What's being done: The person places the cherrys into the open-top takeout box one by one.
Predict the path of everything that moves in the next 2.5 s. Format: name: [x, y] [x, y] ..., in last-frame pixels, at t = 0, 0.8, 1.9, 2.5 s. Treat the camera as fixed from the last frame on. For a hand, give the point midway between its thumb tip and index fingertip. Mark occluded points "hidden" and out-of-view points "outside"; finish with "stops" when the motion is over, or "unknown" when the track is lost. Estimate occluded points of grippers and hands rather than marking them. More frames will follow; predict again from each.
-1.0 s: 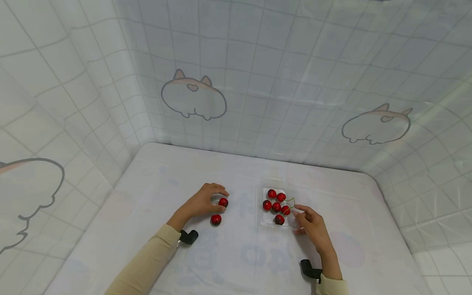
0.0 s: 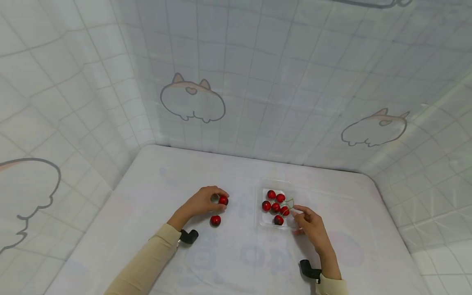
red cherry: [223, 200] [241, 194] [284, 211] [286, 219]
left hand: [220, 204] [238, 197] [281, 216] [285, 220]

